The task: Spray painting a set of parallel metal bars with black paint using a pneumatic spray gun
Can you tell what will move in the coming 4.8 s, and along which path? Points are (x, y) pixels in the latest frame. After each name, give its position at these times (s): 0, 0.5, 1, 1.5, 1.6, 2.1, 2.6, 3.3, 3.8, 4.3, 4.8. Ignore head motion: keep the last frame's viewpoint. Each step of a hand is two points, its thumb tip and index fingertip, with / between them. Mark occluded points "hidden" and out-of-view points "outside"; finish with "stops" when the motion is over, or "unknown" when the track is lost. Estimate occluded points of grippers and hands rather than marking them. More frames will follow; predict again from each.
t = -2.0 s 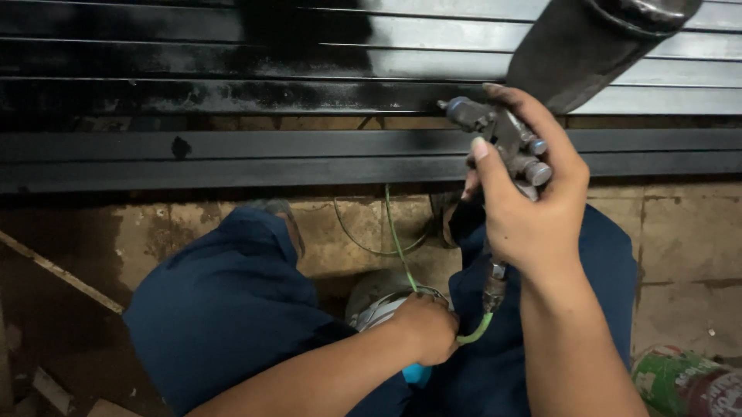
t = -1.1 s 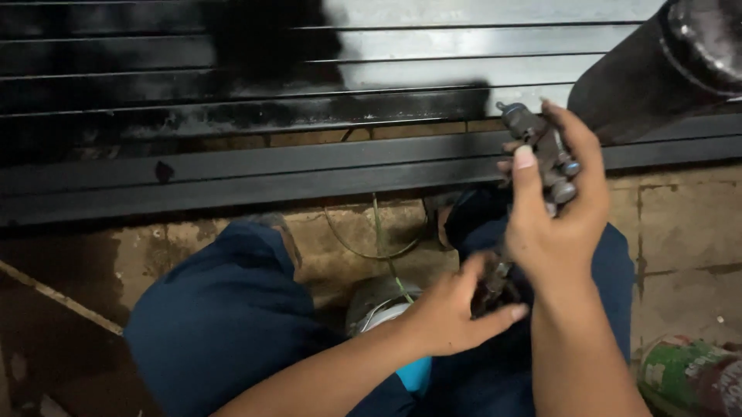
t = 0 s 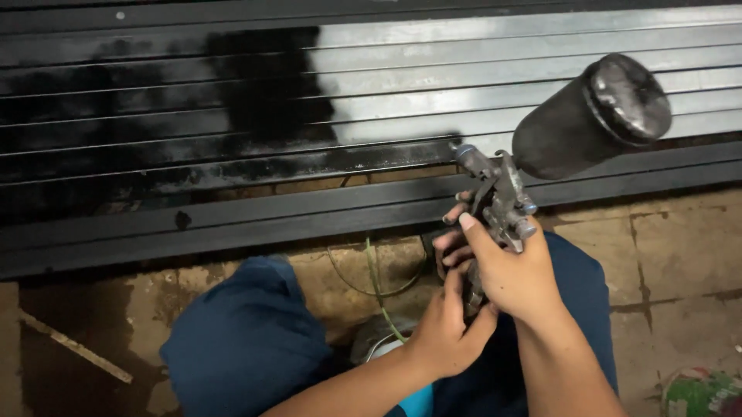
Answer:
metal spray gun with black paint cup: (508, 185) (527, 169) (499, 170) (449, 166) (437, 165) (408, 170) (422, 166) (451, 161) (476, 159) (496, 154) (454, 157)
green air hose: (392, 324) (482, 341) (481, 342) (468, 340) (465, 339) (459, 339) (461, 338) (465, 339) (474, 337) (481, 340) (474, 335)
left hand: (494, 302)/(480, 260) (496, 347)/(478, 355) (499, 348)/(473, 367) (497, 339)/(477, 372) (494, 337)/(474, 373) (485, 338)/(471, 376) (484, 339)/(474, 377) (494, 333)/(475, 380) (496, 338)/(485, 371) (503, 353)/(495, 352) (496, 342)/(487, 359)
right hand: (465, 216)/(455, 211) (494, 188)/(480, 195) (465, 188)/(485, 224) (422, 192)/(447, 224) (413, 193)/(435, 225) (384, 197)/(411, 237) (395, 191)/(422, 231) (423, 188)/(444, 218) (448, 182)/(468, 210) (465, 176)/(484, 211) (428, 181)/(450, 217)

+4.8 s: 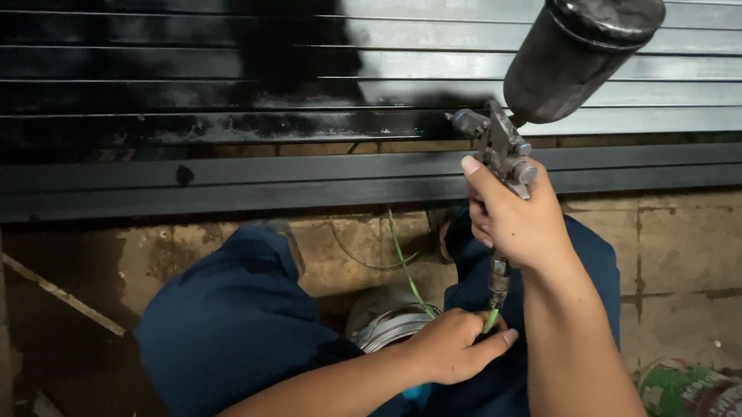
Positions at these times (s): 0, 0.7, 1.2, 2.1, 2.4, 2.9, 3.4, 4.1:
metal spray gun with black paint cup: (502, 132) (447, 134) (428, 133) (436, 124) (446, 122) (473, 123) (525, 124) (553, 117)
green air hose: (489, 323) (474, 320) (468, 321) (467, 307) (468, 308) (475, 311) (493, 312) (491, 322)
left hand: (514, 333)/(500, 347) (497, 323)/(477, 348) (490, 321)/(485, 354) (486, 305)/(482, 345) (484, 309)/(480, 345) (494, 310)/(486, 352) (510, 316)/(501, 351) (487, 335)/(476, 341)
right hand: (468, 157)/(489, 200) (419, 167)/(452, 202) (401, 171)/(428, 204) (408, 156)/(438, 187) (416, 152)/(441, 187) (443, 151)/(475, 184) (488, 150)/(512, 186) (513, 142)/(535, 171)

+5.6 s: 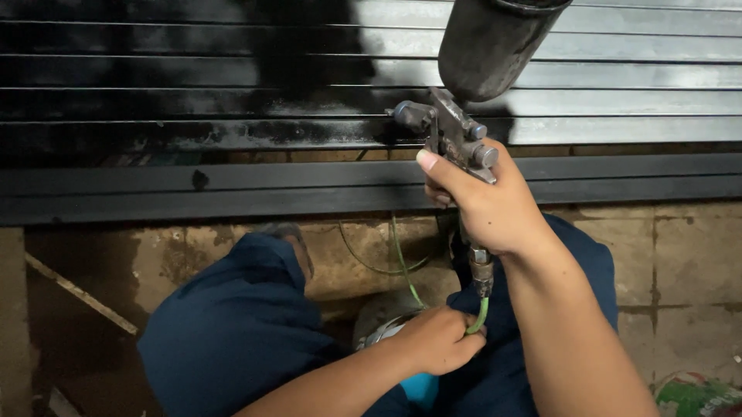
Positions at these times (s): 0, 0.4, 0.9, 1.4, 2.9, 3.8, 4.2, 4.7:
metal spray gun with black paint cup: (451, 118) (470, 115) (507, 117) (540, 115) (469, 121) (568, 126) (532, 133) (545, 131)
green air hose: (477, 324) (481, 325) (491, 328) (500, 328) (484, 324) (507, 332) stops
left hand: (486, 334)/(451, 345) (487, 335)/(455, 347) (497, 340)/(463, 347) (503, 339)/(471, 351) (491, 339)/(463, 350) (506, 346)/(476, 357) (504, 348)/(477, 356) (506, 350)/(482, 361)
right hand: (423, 153)/(449, 180) (442, 146)/(463, 174) (476, 146)/(489, 175) (505, 143)/(532, 180) (445, 147)/(450, 188) (536, 147)/(538, 171) (500, 154)/(503, 178) (515, 153)/(511, 169)

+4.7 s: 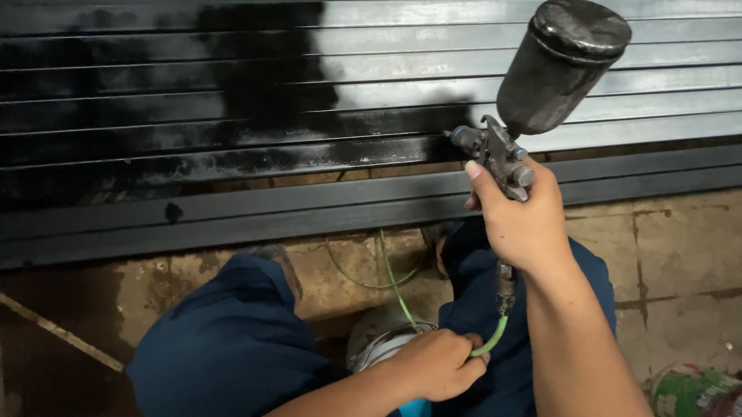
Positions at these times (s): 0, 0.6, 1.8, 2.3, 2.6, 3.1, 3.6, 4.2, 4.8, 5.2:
metal spray gun with black paint cup: (500, 142) (524, 139) (395, 112) (397, 122) (405, 126) (408, 130) (406, 118) (446, 123) (537, 115) (502, 113)
green air hose: (490, 344) (486, 340) (457, 316) (453, 313) (456, 317) (459, 315) (457, 319) (464, 328) (492, 327) (487, 329)
left hand: (488, 358)/(467, 371) (487, 352)/(464, 366) (470, 323)/(440, 353) (461, 340)/(462, 329) (470, 327)/(445, 349) (466, 325)/(448, 335) (468, 327)/(448, 346) (474, 339)/(454, 357) (489, 352)/(466, 356) (486, 354)/(468, 353)
right hand: (474, 165)/(473, 181) (494, 160)/(499, 174) (374, 143)/(379, 160) (379, 149)/(394, 167) (384, 151)/(379, 154) (384, 156)/(389, 183) (385, 148)/(398, 168) (421, 145)/(421, 151) (506, 140)/(515, 160) (474, 138)/(487, 163)

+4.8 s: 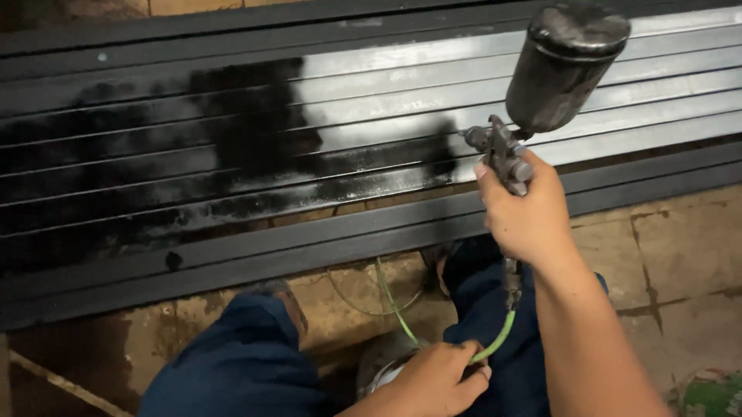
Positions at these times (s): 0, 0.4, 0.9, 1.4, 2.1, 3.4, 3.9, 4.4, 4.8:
metal spray gun with black paint cup: (506, 141) (473, 143) (412, 147) (384, 150) (403, 147) (493, 138) (423, 142) (363, 153) (386, 146)
green air hose: (493, 346) (488, 349) (475, 346) (469, 341) (473, 344) (495, 350) (481, 340) (462, 340) (470, 342)
left hand: (492, 371)/(470, 377) (489, 374)/(472, 374) (485, 369)/(462, 371) (484, 365)/(457, 370) (487, 369)/(462, 374) (494, 386)/(486, 375) (490, 358)/(467, 369) (489, 362)/(448, 372) (490, 372)/(457, 371)
right hand: (481, 166)/(492, 184) (450, 167)/(465, 189) (396, 175)/(413, 194) (365, 181)/(379, 193) (389, 173)/(409, 192) (469, 162)/(480, 179) (408, 168)/(430, 189) (348, 184)/(365, 198) (372, 175)/(396, 191)

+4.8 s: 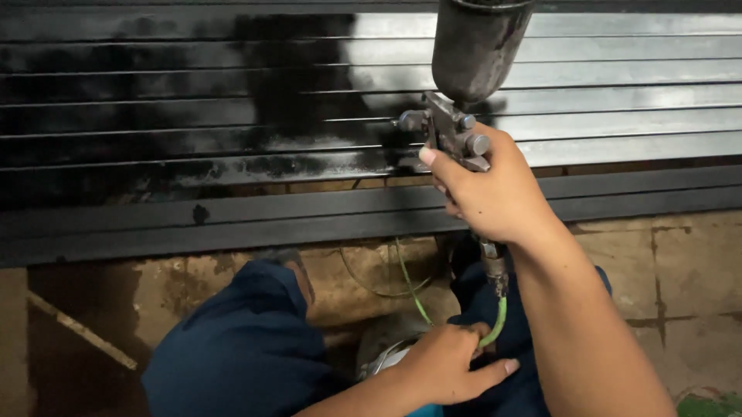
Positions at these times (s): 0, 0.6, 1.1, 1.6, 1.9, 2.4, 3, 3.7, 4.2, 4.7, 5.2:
metal spray gun with black paint cup: (446, 118) (533, 115) (598, 111) (586, 109) (581, 105) (544, 103) (568, 105) (540, 104) (498, 109) (458, 104) (436, 100)
green air hose: (494, 332) (517, 340) (521, 336) (518, 324) (523, 325) (521, 327) (528, 326) (523, 328) (510, 326) (494, 321) (486, 318)
left hand: (515, 364)/(476, 359) (529, 370)/(502, 362) (534, 371)/(504, 358) (530, 353)/(491, 355) (533, 359)/(506, 350) (531, 361)/(504, 353) (536, 369)/(505, 359) (533, 367)/(497, 357) (528, 364)/(494, 351) (512, 355)/(483, 350) (506, 350)/(478, 349)
right hand: (425, 148)/(450, 168) (502, 141)/(517, 163) (560, 134)/(559, 143) (551, 130)/(548, 142) (547, 117)/(550, 148) (510, 121)/(523, 145) (535, 123)/(538, 150) (511, 125)/(516, 158) (473, 130)/(481, 159) (432, 126)/(447, 154) (413, 125)/(420, 145)

